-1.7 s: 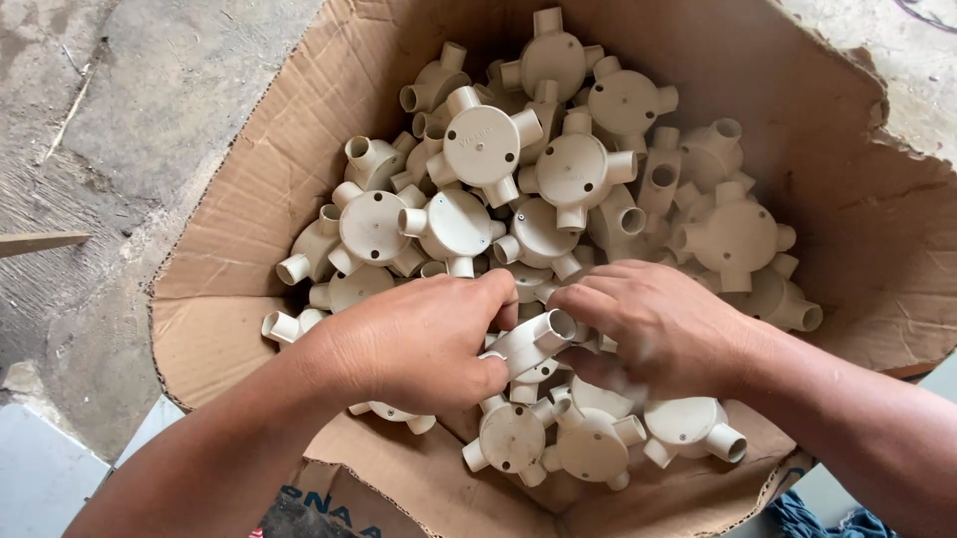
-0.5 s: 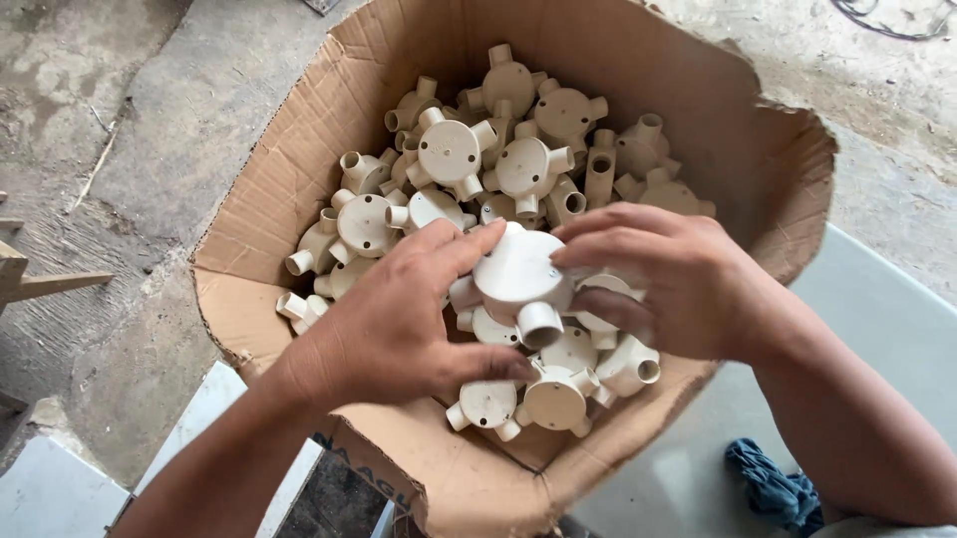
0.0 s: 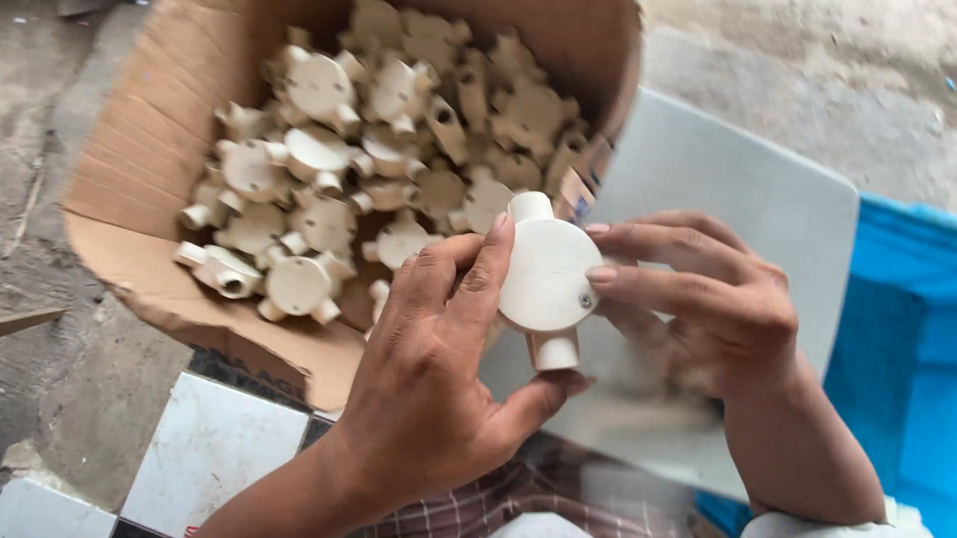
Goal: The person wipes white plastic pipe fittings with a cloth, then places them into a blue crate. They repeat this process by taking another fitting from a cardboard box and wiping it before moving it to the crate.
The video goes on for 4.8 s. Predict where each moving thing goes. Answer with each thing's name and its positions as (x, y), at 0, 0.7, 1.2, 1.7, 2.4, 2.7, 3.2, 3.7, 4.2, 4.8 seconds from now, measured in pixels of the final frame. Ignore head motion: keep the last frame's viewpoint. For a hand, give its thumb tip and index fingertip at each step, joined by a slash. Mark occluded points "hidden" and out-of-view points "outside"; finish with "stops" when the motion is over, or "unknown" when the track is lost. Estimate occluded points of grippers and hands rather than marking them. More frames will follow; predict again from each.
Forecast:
white plastic pipe fitting: (544, 275) (630, 353) (624, 352) (619, 353) (630, 349) (624, 348) (636, 344) (633, 340) (627, 353) (624, 352)
frayed blue cloth: (714, 351) (714, 351) (717, 363) (723, 368) (711, 364) (707, 369) (706, 368) (707, 369) (724, 370) (720, 370)
left hand: (570, 366)/(500, 224) (617, 400)/(621, 323) (631, 400)/(626, 324) (627, 394)/(621, 325) (623, 399)/(622, 322) (615, 388)/(620, 317) (611, 386)/(618, 317) (615, 389)/(621, 317) (623, 399)/(624, 321) (623, 399)/(626, 322)
right hand: (592, 296)/(599, 281) (662, 374)/(682, 330) (643, 376)/(651, 340) (644, 345)/(643, 332) (637, 389)/(636, 370) (620, 367)/(621, 352) (618, 380)/(616, 366) (622, 383)/(619, 371) (651, 360)/(648, 332) (637, 363)/(635, 342)

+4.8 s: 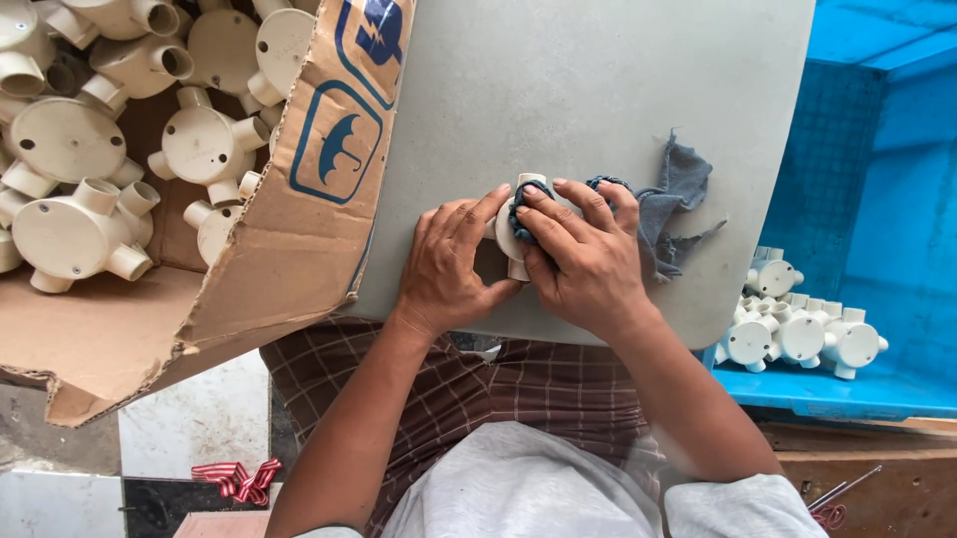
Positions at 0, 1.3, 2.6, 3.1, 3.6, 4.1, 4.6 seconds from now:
left hand: (523, 281)/(507, 187) (527, 281)/(506, 185) (549, 286)/(517, 203) (546, 275)/(512, 221) (540, 278)/(514, 224) (545, 276)/(522, 228) (544, 277)/(523, 227)
right hand: (523, 239)/(516, 213) (532, 236)/(526, 213) (541, 238)/(537, 214) (539, 240)/(534, 216) (539, 246)/(536, 227) (541, 272)/(538, 248) (536, 274)/(530, 251)

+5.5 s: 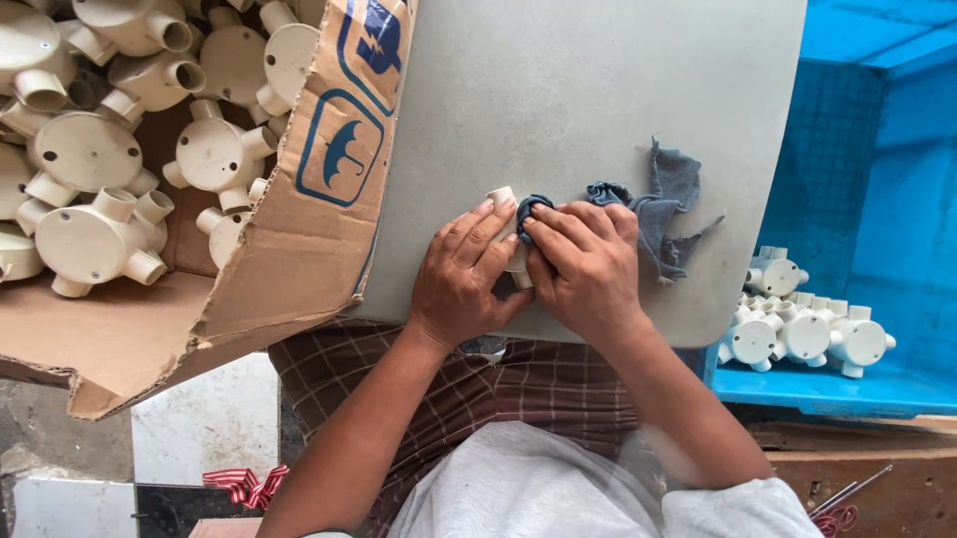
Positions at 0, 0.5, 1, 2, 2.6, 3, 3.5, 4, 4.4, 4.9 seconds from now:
white plastic pipe fitting: (513, 236) (511, 234) (510, 231) (515, 232) (518, 228) (520, 226) (522, 228) (518, 226) (517, 217) (517, 225)
frayed blue cloth: (646, 217) (638, 214) (628, 207) (632, 212) (639, 204) (652, 208) (665, 203) (659, 205) (642, 209) (647, 206)
left hand: (541, 281)/(518, 240) (533, 272)/(510, 234) (533, 274)/(508, 232) (538, 278)/(509, 232) (536, 273)/(513, 229) (536, 273)/(514, 227) (536, 275)/(519, 229) (532, 270)/(516, 228) (525, 266)/(510, 229) (529, 273)/(511, 228)
right hand: (526, 241)/(520, 222) (523, 244)/(518, 225) (523, 239)/(517, 220) (544, 241)/(547, 206) (535, 237)/(533, 212) (546, 239)/(541, 215) (547, 231)/(541, 207) (540, 230)/(536, 204) (527, 270)/(515, 248) (557, 234)/(554, 213)

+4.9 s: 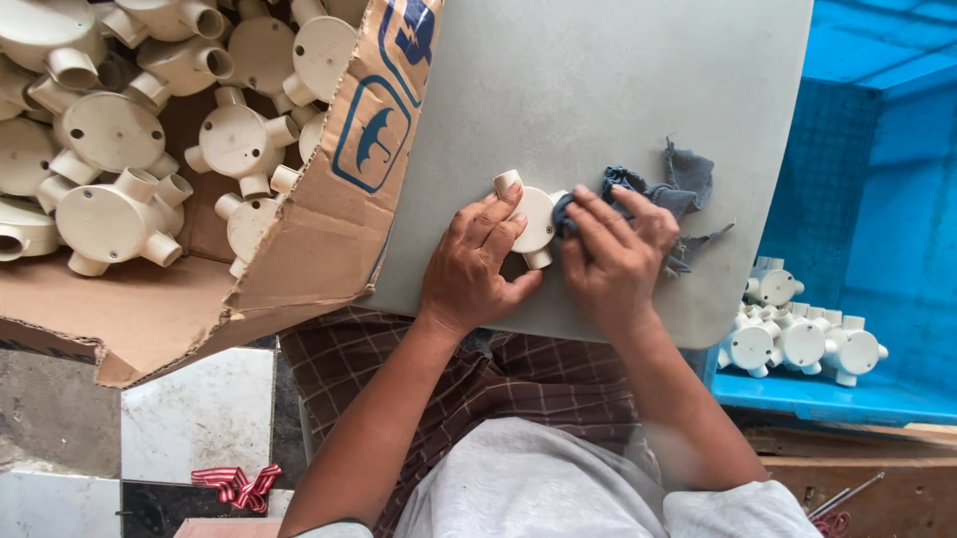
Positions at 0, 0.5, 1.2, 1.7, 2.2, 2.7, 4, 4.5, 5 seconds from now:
left hand: (539, 267)/(524, 222) (534, 271)/(520, 224) (554, 275)/(540, 217) (551, 275)/(539, 207) (538, 266)/(545, 208) (541, 280)/(532, 210) (541, 258)/(528, 190) (545, 262)/(534, 196) (548, 265)/(535, 199)
right hand: (569, 228)/(567, 207) (560, 230)/(559, 209) (559, 264)/(541, 253) (555, 269)/(541, 260) (566, 249)/(554, 245) (543, 257)/(537, 234) (548, 247)/(538, 235) (542, 249)/(532, 242) (557, 233)/(549, 228)

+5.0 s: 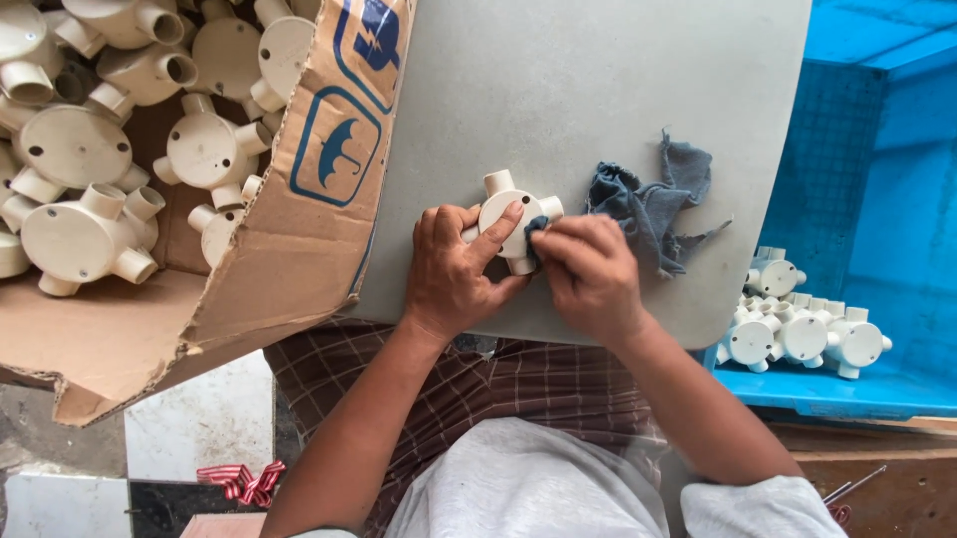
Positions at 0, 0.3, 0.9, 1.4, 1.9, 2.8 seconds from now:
right hand: (544, 243)/(534, 238) (540, 228)/(536, 217) (522, 218)/(524, 198) (527, 214)/(524, 201) (531, 217)/(527, 207) (530, 239)/(527, 223)

